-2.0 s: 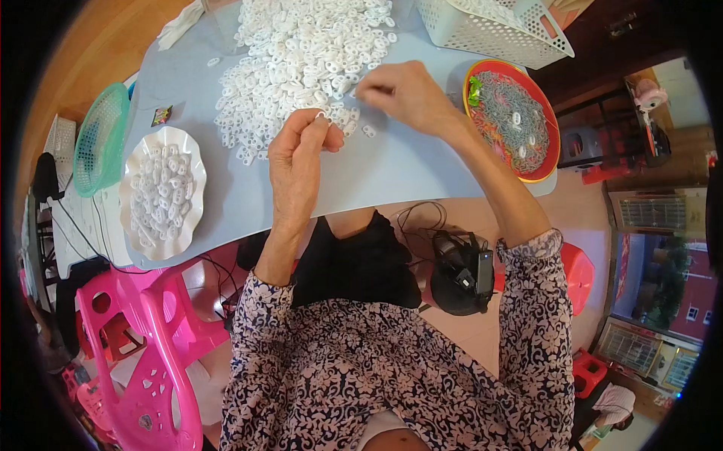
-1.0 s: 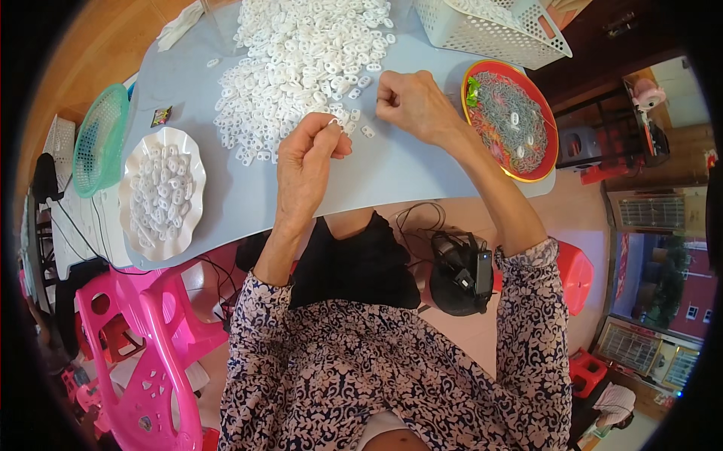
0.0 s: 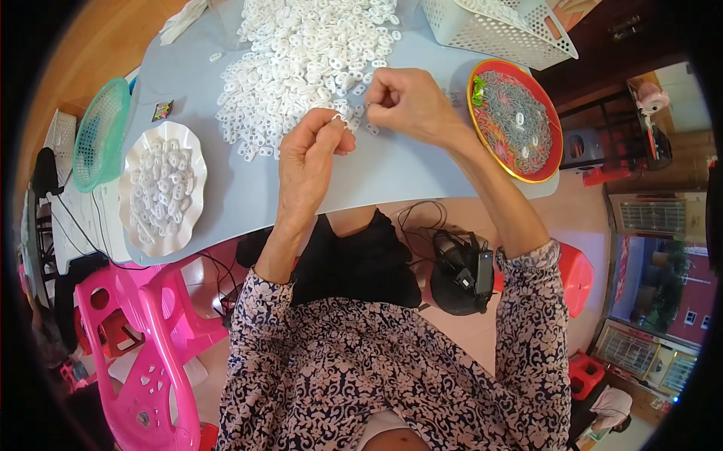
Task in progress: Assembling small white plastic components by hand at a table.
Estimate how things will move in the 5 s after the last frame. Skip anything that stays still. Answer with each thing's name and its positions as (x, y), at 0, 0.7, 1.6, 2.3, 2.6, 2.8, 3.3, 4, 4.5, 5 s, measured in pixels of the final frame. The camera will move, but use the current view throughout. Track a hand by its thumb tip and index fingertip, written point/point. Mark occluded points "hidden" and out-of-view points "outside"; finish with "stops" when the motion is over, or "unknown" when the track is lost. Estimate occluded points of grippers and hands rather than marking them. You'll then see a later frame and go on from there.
small white plastic link: (338, 117) (347, 120) (355, 124) (358, 125) (353, 124) (357, 123) (356, 125) (371, 112) (371, 108) (371, 105)
left hand: (335, 122)/(347, 124) (343, 122)/(354, 130) (353, 129)/(360, 137) (359, 131)/(366, 136) (355, 129)/(356, 136) (356, 130)/(362, 137) (358, 132)/(362, 138) (343, 90)/(342, 80) (351, 100)/(355, 97) (360, 112)/(359, 105)
right hand: (377, 114)/(376, 111) (363, 110)/(360, 94) (363, 118)/(362, 117) (366, 117)/(366, 121) (360, 113)/(363, 118) (369, 111)/(368, 115) (362, 117)/(365, 121) (381, 108)/(374, 106) (391, 96)/(380, 93) (379, 104)/(367, 96)

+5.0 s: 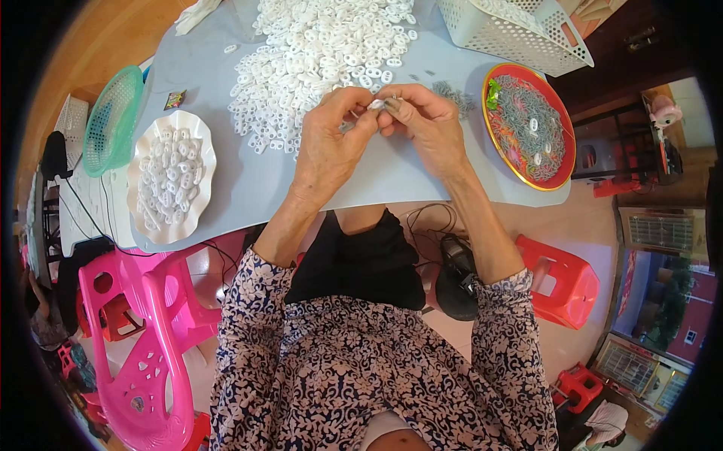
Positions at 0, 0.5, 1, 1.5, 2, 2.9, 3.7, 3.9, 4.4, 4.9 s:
small white plastic link: (375, 105) (377, 112) (368, 92) (382, 98) (370, 101) (375, 89) (385, 94) (383, 95) (381, 101) (380, 106)
left hand: (372, 111)/(371, 103) (368, 102)/(378, 114) (353, 91)/(367, 92) (376, 101)/(380, 102) (365, 104)/(367, 103) (358, 86)/(371, 88) (372, 95)/(378, 102) (373, 96)/(376, 110) stops
right hand: (391, 102)/(379, 94) (388, 104)/(378, 96) (392, 101)/(379, 93) (391, 98)/(383, 91) (392, 100)/(381, 90) (380, 110)/(389, 91) (386, 108)/(387, 84) (386, 110)/(386, 85) (374, 119)/(378, 92) (371, 122)/(380, 102)

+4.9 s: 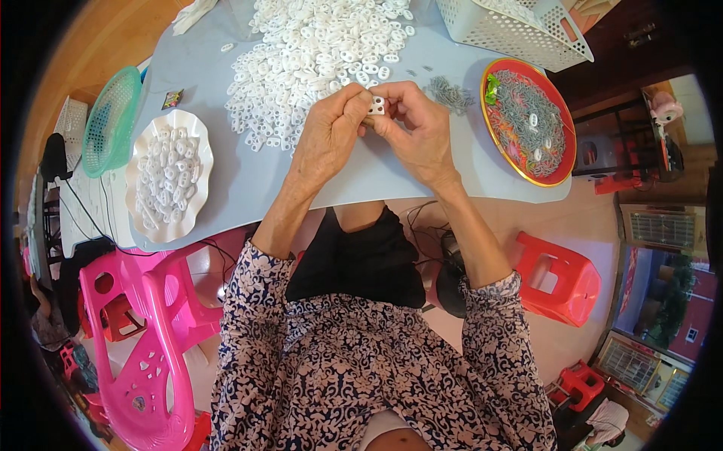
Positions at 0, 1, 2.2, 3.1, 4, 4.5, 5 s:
small white plastic link: (376, 110) (381, 85) (397, 105) (397, 105) hidden hidden hidden
small white plastic link: (377, 101) (386, 78) (406, 109) (406, 109) hidden hidden hidden
small white plastic link: hidden hidden hidden hidden hidden (391, 88) (359, 88)
tiny metal spring: hidden hidden hidden hidden (410, 67) (398, 87) (366, 86)
left hand: (366, 93)/(372, 111) (363, 99)/(370, 111) (327, 83)/(345, 97) (331, 86)/(346, 98) (390, 105)/(396, 96) (382, 94)/(390, 90) (341, 85)/(357, 94)
right hand: (368, 118)/(377, 98) (399, 83)/(392, 75) (410, 79)/(407, 74) (395, 63)/(396, 61) (414, 70)/(415, 60) (407, 91)/(399, 78) (371, 94)/(368, 86)

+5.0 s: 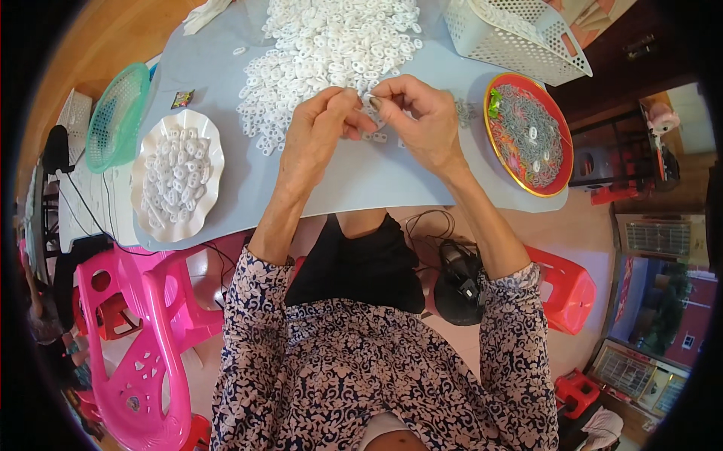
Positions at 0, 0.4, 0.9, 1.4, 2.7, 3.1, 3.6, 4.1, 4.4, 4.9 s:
small white plastic link: (366, 99) (366, 102) (365, 105) (369, 103) (369, 113) (379, 121) (381, 124) (380, 124) (381, 124) (383, 129)
tiny metal spring: (373, 97) (364, 108) (369, 103) hidden (370, 108) (374, 110) (375, 114) (377, 113) hidden hidden
left hand: (349, 96)/(364, 105) (350, 102)/(364, 115) (363, 111)/(369, 113) (363, 110)/(368, 106) (365, 120)/(368, 124) (370, 124)/(371, 130) (372, 127)/(372, 135) stops
right hand: (377, 105)/(375, 97) (376, 113)/(371, 104) (373, 107)/(368, 102) (377, 109)/(371, 105) (377, 102)/(378, 82) (379, 105)/(378, 107) (381, 110)/(375, 100) (384, 113)/(385, 113) (383, 112)/(383, 112) (381, 115)/(379, 108)

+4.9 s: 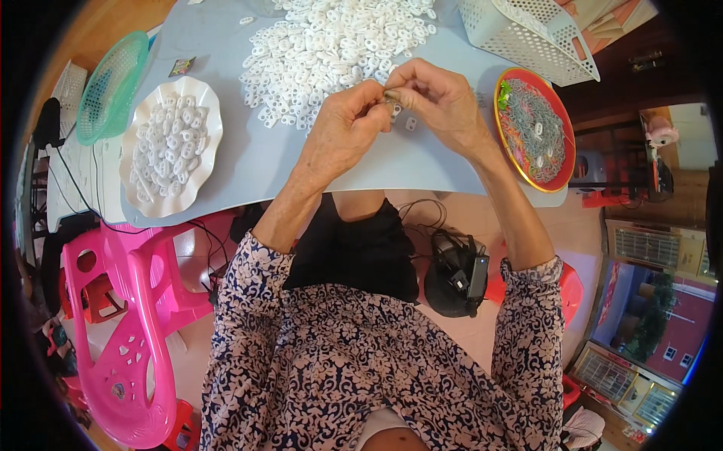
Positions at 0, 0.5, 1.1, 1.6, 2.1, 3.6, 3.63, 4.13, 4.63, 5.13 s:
small white plastic link: (395, 109) (394, 101) (392, 104) (390, 104) (393, 108) (382, 89) (380, 89) (395, 86) (407, 70) (385, 70)
left hand: (386, 110)/(387, 114) (386, 104)/(384, 112) (385, 105)/(385, 112) (384, 105)/(386, 112) (385, 106)/(385, 115) (380, 97)/(381, 103) (380, 96)/(381, 102) (361, 85)/(372, 90) (333, 77)/(342, 67) (337, 91)/(342, 73)
right hand: (395, 95)/(394, 87) (392, 88)/(398, 95) (396, 91)/(397, 92) (396, 93)/(397, 96) (396, 93)/(392, 85) (386, 84)/(392, 92) (386, 83)/(392, 92) (396, 87)/(393, 88) (410, 70)/(404, 69) (388, 78)/(384, 70)

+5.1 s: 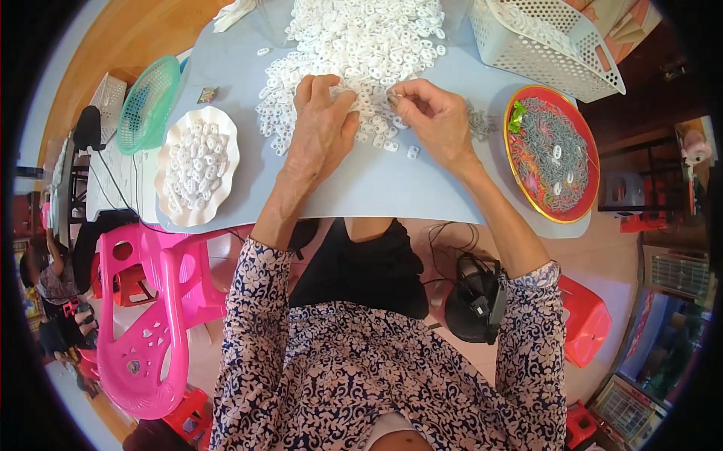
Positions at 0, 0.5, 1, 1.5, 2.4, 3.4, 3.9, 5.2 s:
small white plastic link: (393, 97) (390, 100) (396, 95) (393, 98) (387, 114) (383, 114) (383, 118) (387, 124)
small white plastic link: (337, 91) (378, 107) (388, 110) (386, 109) (378, 101) (380, 104) (383, 110) (386, 120)
left hand: (349, 119)/(353, 101) (378, 120)/(374, 106) (380, 112)/(391, 108) (383, 112)/(390, 114) (367, 104)/(378, 107) (370, 104)/(380, 116) (370, 107)/(378, 116) (372, 113)/(377, 131)
right hand: (396, 105)/(393, 96) (396, 101)/(385, 96) (401, 96)/(392, 92) (397, 102)/(391, 96) (392, 121)/(385, 95) (387, 124)/(380, 97) (377, 126)/(382, 104) (379, 130)/(388, 120)

